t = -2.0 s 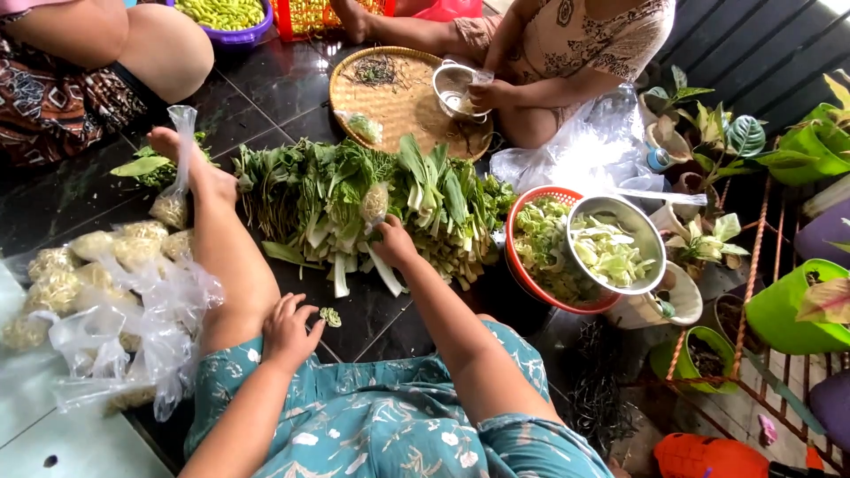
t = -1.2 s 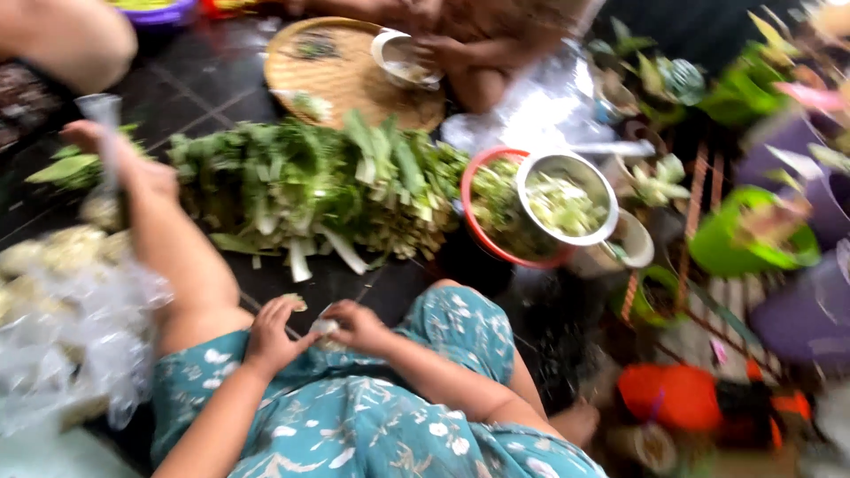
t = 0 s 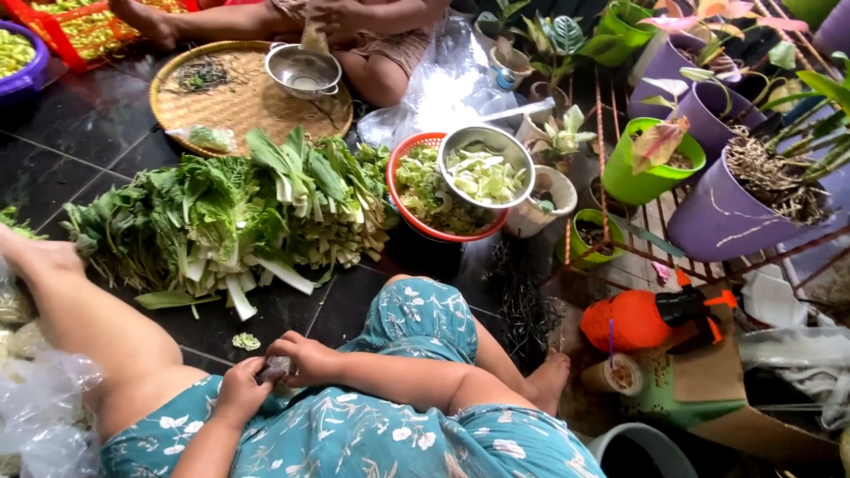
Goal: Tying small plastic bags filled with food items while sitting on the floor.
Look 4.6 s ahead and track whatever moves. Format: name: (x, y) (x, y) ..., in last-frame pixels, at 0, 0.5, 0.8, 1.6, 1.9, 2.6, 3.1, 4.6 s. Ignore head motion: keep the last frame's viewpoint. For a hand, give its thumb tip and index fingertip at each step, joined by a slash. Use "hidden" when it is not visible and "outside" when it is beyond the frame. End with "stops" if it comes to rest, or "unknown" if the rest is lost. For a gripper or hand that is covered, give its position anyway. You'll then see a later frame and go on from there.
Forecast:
small plastic bag of bean sprouts: (278, 372) (282, 389) (282, 393) (280, 384) (272, 385) (275, 339) (242, 332) outside
left hand: (276, 377)/(272, 361) (276, 381)/(277, 371) (275, 385)/(279, 378) (276, 377)/(276, 371) (266, 376)/(265, 371) (259, 361)/(254, 354) (258, 356)/(230, 337) outside
right hand: (287, 380)/(268, 355) (277, 376)/(259, 369) (282, 378)/(254, 379) (284, 369)/(279, 367) (293, 349)/(294, 347) (299, 291)/(297, 294) (280, 314)/(276, 314) (297, 347)/(291, 340)

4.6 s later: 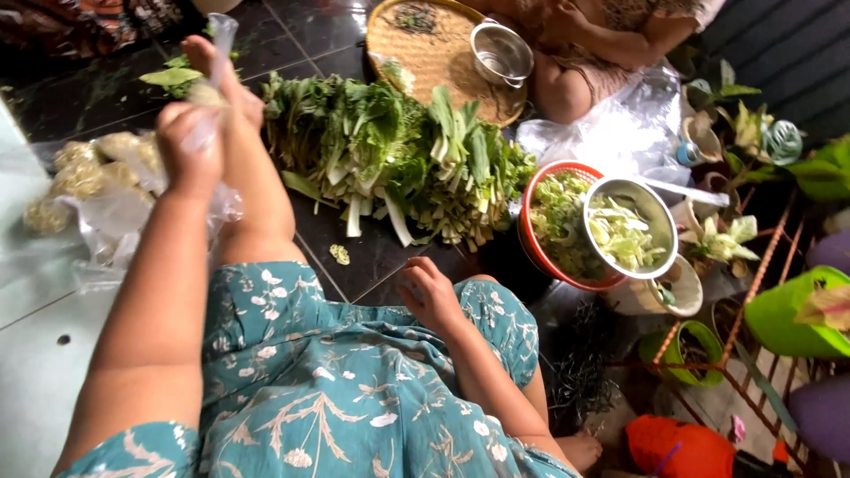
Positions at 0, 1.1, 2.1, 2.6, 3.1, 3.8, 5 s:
left hand: (208, 118)/(210, 118) (343, 306)/(345, 283) (374, 315)/(361, 310) (386, 332)/(379, 318) (387, 326)/(385, 316) (370, 320)/(375, 314) (360, 316)/(359, 312)
right hand: (400, 289)/(401, 280) (401, 309)/(406, 303) (553, 351)/(548, 358) (570, 329)/(565, 324) (622, 343)/(611, 319) (578, 346)/(607, 327) (547, 359)/(566, 335)

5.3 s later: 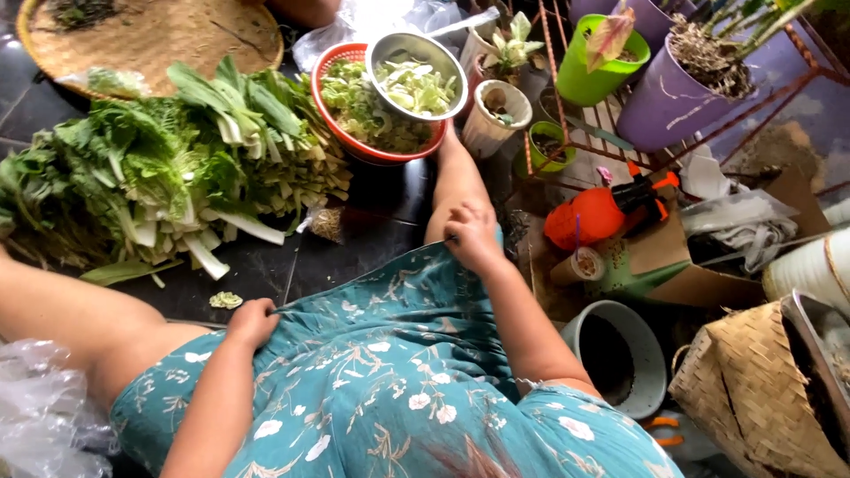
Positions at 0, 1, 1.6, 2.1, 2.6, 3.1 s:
small plastic bag of bean sprouts: (325, 223) (325, 223) (300, 226) (295, 260) (292, 308) (280, 314)
left hand: (277, 318)/(274, 314) (256, 318)/(244, 304) (255, 324)/(244, 320) (273, 301)/(256, 270) (294, 312)/(293, 297) (283, 308)/(280, 307)
right hand: (444, 245)/(446, 238) (362, 261)/(354, 248) (302, 225)/(295, 217) (309, 255)/(304, 249) (300, 305)/(292, 300) (316, 287)/(310, 282)

